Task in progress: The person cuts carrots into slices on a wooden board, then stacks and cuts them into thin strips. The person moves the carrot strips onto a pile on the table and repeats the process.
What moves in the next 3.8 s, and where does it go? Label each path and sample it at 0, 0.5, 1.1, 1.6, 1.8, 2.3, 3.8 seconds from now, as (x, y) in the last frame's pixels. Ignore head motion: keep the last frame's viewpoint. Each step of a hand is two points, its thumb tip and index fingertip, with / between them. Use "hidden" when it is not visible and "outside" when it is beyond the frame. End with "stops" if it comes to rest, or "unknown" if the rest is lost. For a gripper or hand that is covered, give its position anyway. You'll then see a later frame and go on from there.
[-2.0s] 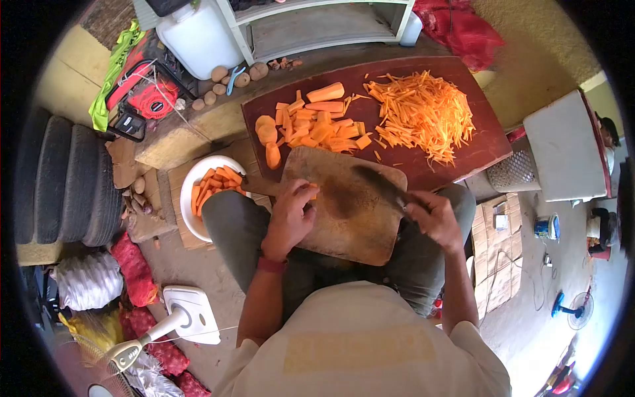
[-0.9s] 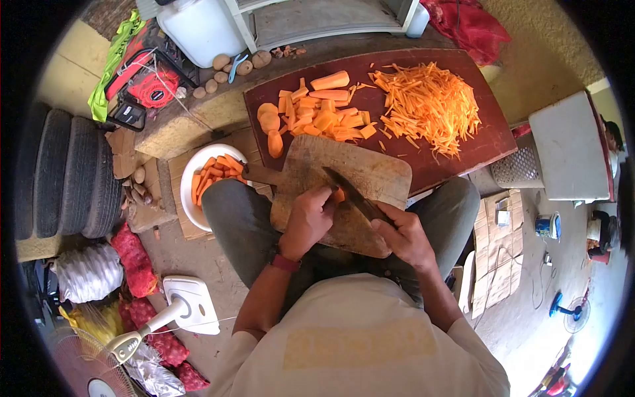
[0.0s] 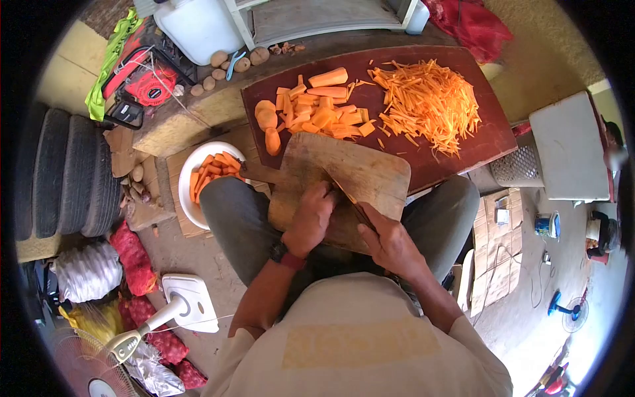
cleaver with patterned blade: (346, 196) (345, 198) (340, 193) (340, 195) (338, 195) (337, 196) (387, 149)
small carrot piece: (337, 191) (341, 191) (340, 189) (340, 190) (340, 192) (342, 191) (388, 143)
left hand: (332, 205)/(338, 194) (327, 207)/(338, 191) (328, 205)/(335, 193) (327, 210)/(330, 195) (327, 210)/(331, 194) (327, 209)/(330, 198) (330, 190)/(325, 187)
right hand: (363, 231)/(363, 205) (363, 233)/(362, 206) (359, 227)/(358, 202) (359, 233)/(358, 208) (356, 229)/(355, 204) (357, 231)/(356, 207) (402, 189)/(409, 166)

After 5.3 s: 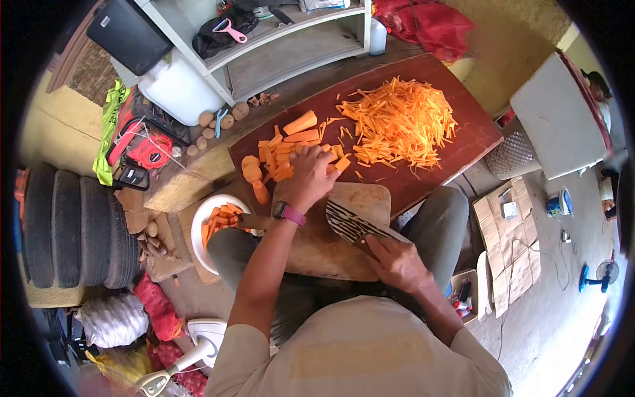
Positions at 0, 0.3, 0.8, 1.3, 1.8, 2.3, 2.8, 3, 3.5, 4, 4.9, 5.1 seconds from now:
cleaver with patterned blade: (355, 224) (354, 226) (353, 223) (353, 225) (353, 224) (353, 218) (350, 222) (343, 227) (342, 237) (328, 225) (329, 231) (326, 226)
long carrot slice: hidden hidden hidden hidden (317, 158) (325, 228) (326, 228) (329, 228) (335, 231) (333, 224) stops
left hand: (335, 171)/(332, 159) (341, 165)/(340, 159) (306, 191)/(304, 184) (330, 172)/(326, 162) (311, 159)/(314, 153) (317, 236)/(314, 220) (317, 238)/(316, 225) (320, 244)/(323, 228) (325, 240)/(329, 230) stops
right hand: (372, 259)/(371, 238) (366, 262)/(365, 239) (364, 263)/(365, 240) (365, 262)/(366, 241) (364, 263)/(366, 240) (371, 254)/(371, 232) (369, 248)/(367, 237) (365, 251)/(362, 238) (364, 267)/(362, 243) (352, 259)/(352, 236) (352, 262)/(350, 241) (349, 255)/(346, 234)

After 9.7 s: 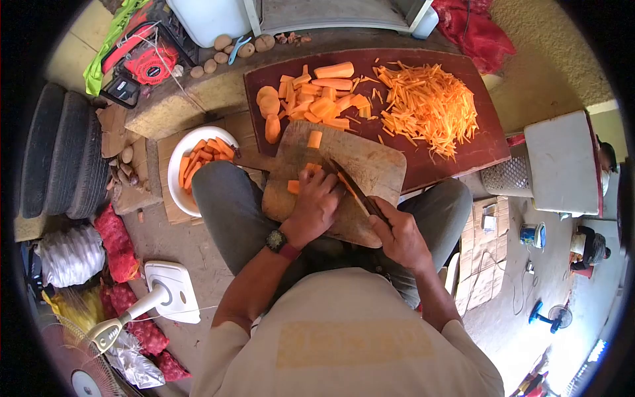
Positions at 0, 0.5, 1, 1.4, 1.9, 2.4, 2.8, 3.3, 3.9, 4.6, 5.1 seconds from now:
cleaver with patterned blade: (354, 187) (353, 182) (351, 185) (351, 183) (357, 192) (387, 151) (397, 144) (355, 163) (352, 170) (365, 169) (364, 153)
left hand: (336, 203)/(344, 187) (336, 203)/(342, 186) (335, 204)/(344, 185) (334, 202)/(342, 184) (327, 182)/(327, 180) (335, 189)/(334, 187) (337, 193)/(335, 189) (337, 193)/(334, 189) (330, 198)/(332, 189) (337, 194)/(335, 187) (338, 193)/(336, 188)
right hand: (371, 219)/(371, 201) (371, 218)/(369, 198) (369, 221)/(369, 198) (368, 220)/(369, 198) (381, 221)/(379, 206) (404, 176)/(403, 160) (416, 165)/(406, 156) (374, 209)/(377, 181) (364, 216)/(366, 184) (388, 190)/(377, 179) (392, 163)/(380, 152)

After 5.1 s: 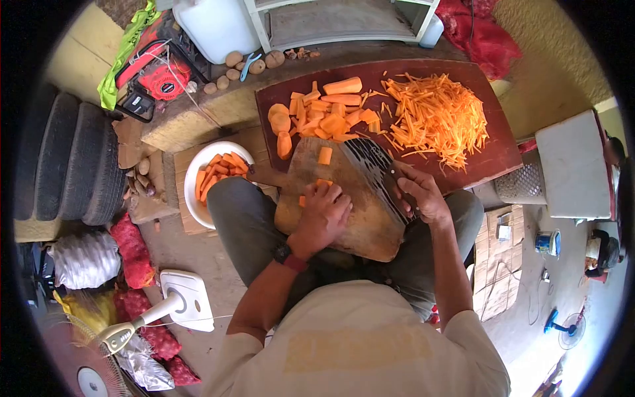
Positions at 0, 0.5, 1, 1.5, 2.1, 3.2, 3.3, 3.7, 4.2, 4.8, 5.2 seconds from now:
cleaver with patterned blade: (373, 169) (377, 169) (378, 170) (378, 170) (377, 170) (369, 197) (364, 184) (361, 183) (361, 192) (368, 196) (369, 196)
short rectangular carrot slice: (325, 156) (325, 156) (325, 156) (325, 156) (336, 159) hidden hidden (360, 184) (358, 186) (357, 182) (356, 180)
left hand: (349, 208)/(346, 203) (349, 206)/(348, 202) (351, 205)/(349, 202) (345, 195)/(341, 189) (341, 168)/(338, 159) (352, 208)/(358, 191) (352, 208)/(357, 191) (356, 209)/(359, 192) (350, 207)/(356, 188) (349, 209)/(354, 186) (348, 198)/(353, 179)
right hand: (400, 178)/(389, 166) (402, 176)/(392, 165) (405, 173)/(393, 165) (404, 174)/(393, 166) (403, 175)/(393, 164) (384, 237)/(388, 211) (378, 219)/(383, 191) (374, 221)/(377, 194) (376, 234)/(382, 204) (383, 232)/(385, 207) (387, 237)/(390, 211)

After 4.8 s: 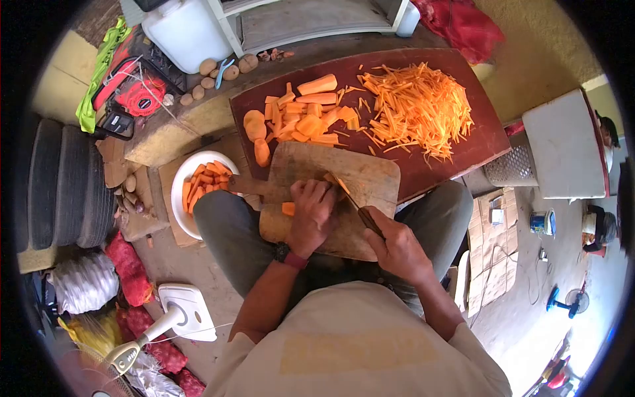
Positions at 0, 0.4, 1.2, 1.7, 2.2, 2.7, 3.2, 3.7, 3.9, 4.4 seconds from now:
left hand: (333, 212)/(335, 188) (331, 201)/(334, 181) (333, 210)/(340, 189) (330, 208)/(341, 192) (334, 209)/(339, 192) (333, 210)/(339, 193) (335, 210)/(337, 190) (333, 208)/(335, 192) (334, 211)/(334, 191) (326, 200)/(327, 193)
right hand: (368, 234)/(369, 208) (372, 239)/(373, 211) (373, 238)/(374, 211) (369, 244)/(371, 217) (362, 237)/(363, 211) (357, 232)/(361, 206) (354, 227)/(357, 202) (355, 229)/(357, 205) (356, 232)/(359, 208) (368, 227)/(370, 206)

